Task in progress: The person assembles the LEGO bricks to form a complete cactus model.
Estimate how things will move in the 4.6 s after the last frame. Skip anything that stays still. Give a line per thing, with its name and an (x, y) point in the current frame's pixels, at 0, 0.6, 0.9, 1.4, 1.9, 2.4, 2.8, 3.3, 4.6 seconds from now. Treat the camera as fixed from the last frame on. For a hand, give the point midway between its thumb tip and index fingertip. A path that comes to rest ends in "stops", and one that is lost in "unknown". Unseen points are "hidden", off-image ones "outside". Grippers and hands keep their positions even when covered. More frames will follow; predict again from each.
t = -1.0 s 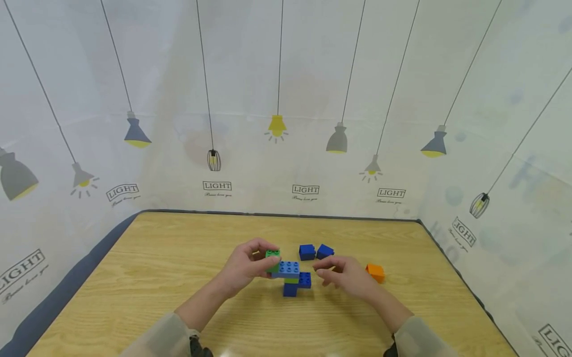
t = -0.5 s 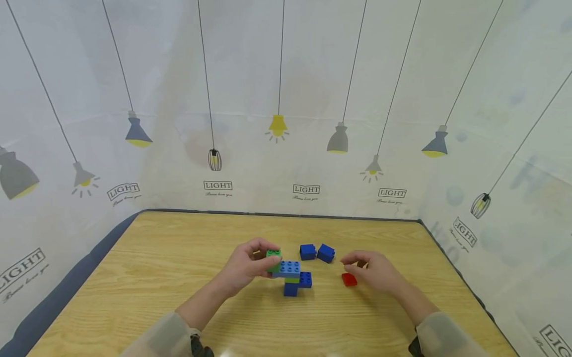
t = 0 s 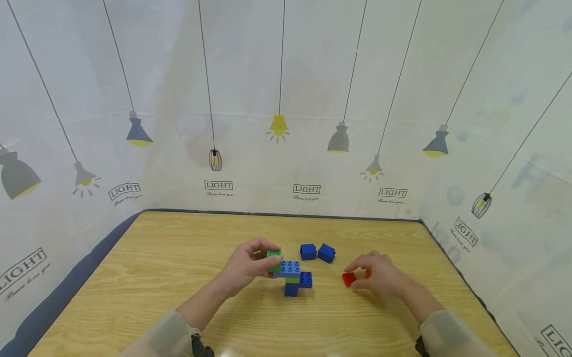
red flat LEGO brick: (349, 279) (347, 272) (344, 270) (334, 276) (320, 272) (313, 274) stops
right hand: (345, 274) (338, 264) (337, 265) (332, 269) (317, 268) (310, 269) (309, 271) (310, 271) (315, 262)

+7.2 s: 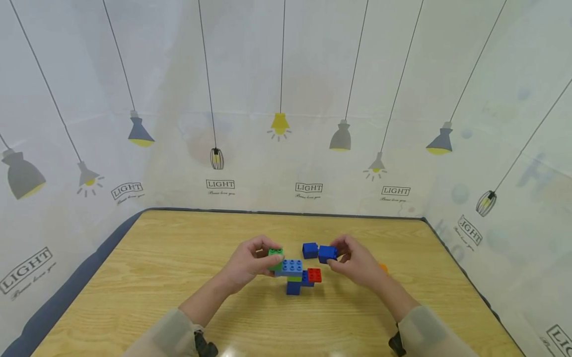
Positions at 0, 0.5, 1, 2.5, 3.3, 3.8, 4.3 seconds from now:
dark blue square LEGO brick: (328, 254) (323, 263) (324, 267) stops
right hand: (328, 251) (320, 257) (321, 261) (319, 263) (318, 259) (328, 249) (356, 243)

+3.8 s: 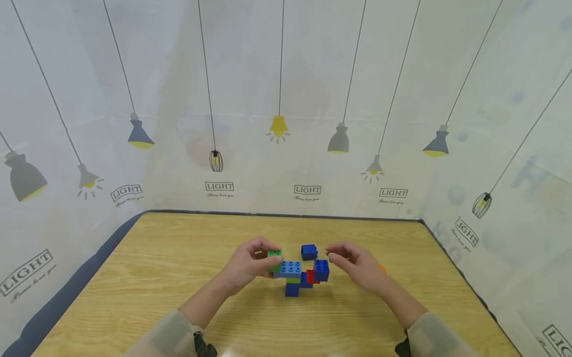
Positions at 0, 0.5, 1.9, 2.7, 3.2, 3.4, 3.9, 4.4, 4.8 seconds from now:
orange square LEGO brick: (382, 270) (382, 270) (376, 272) (367, 260) (351, 252) (344, 250) (327, 248) (306, 257) (298, 260)
right hand: (326, 251) (354, 244) (372, 269) (361, 254) (347, 245) (341, 245) (323, 243) (303, 250) (295, 254)

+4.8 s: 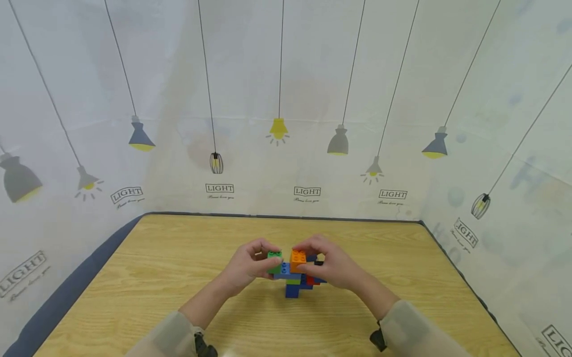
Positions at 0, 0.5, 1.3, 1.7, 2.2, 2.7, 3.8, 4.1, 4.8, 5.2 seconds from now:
right hand: (295, 255) (293, 253) (293, 254) (293, 253) (294, 254) (292, 254) (292, 255) (304, 247) (320, 244) (312, 246)

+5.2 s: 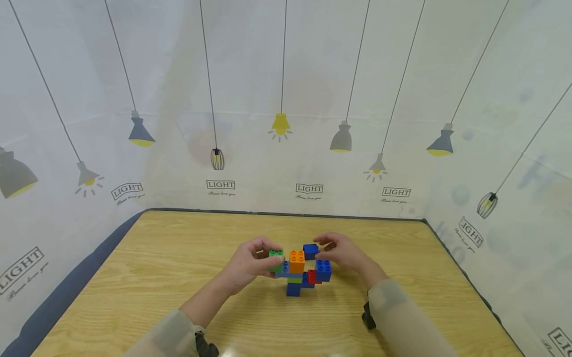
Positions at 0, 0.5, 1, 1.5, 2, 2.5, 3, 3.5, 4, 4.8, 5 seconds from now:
dark blue square LEGO brick: (311, 252) (312, 252) (325, 247) (333, 242) (333, 241) (321, 241) (306, 246) (300, 249) stops
right hand: (314, 244) (314, 247) (326, 244) (334, 237) (331, 234) (316, 234) (301, 239) (295, 240) stops

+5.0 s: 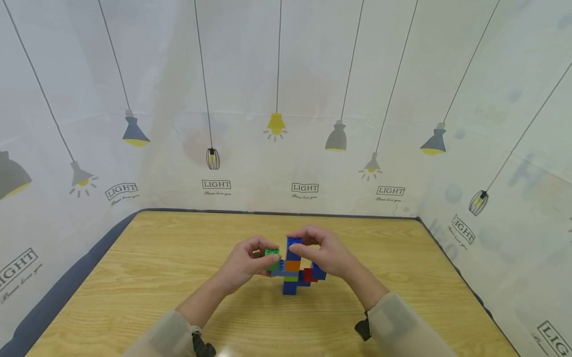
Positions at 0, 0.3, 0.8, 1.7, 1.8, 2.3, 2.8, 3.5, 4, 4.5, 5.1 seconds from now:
dark blue square LEGO brick: (319, 272) (319, 272) (319, 272) (319, 272) (319, 272) (319, 272) (321, 268) (321, 261) (319, 260) (320, 258) (321, 255)
orange square LEGO brick: (292, 266) (292, 266) (292, 266) (292, 266) (292, 266) (292, 266) (295, 265) (295, 256) (294, 246) stops
dark blue square LEGO brick: (294, 249) (294, 249) (294, 249) (294, 249) (294, 249) (295, 249) (295, 249) (295, 238) (293, 229) stops
multicolored LEGO cactus model: (290, 274) (290, 274) (290, 274) (290, 274) (291, 274) (291, 274) (292, 274) (292, 267) (291, 263) stops
right hand: (291, 240) (291, 239) (291, 239) (291, 240) (291, 240) (293, 237) (318, 260) (316, 262) (315, 259) stops

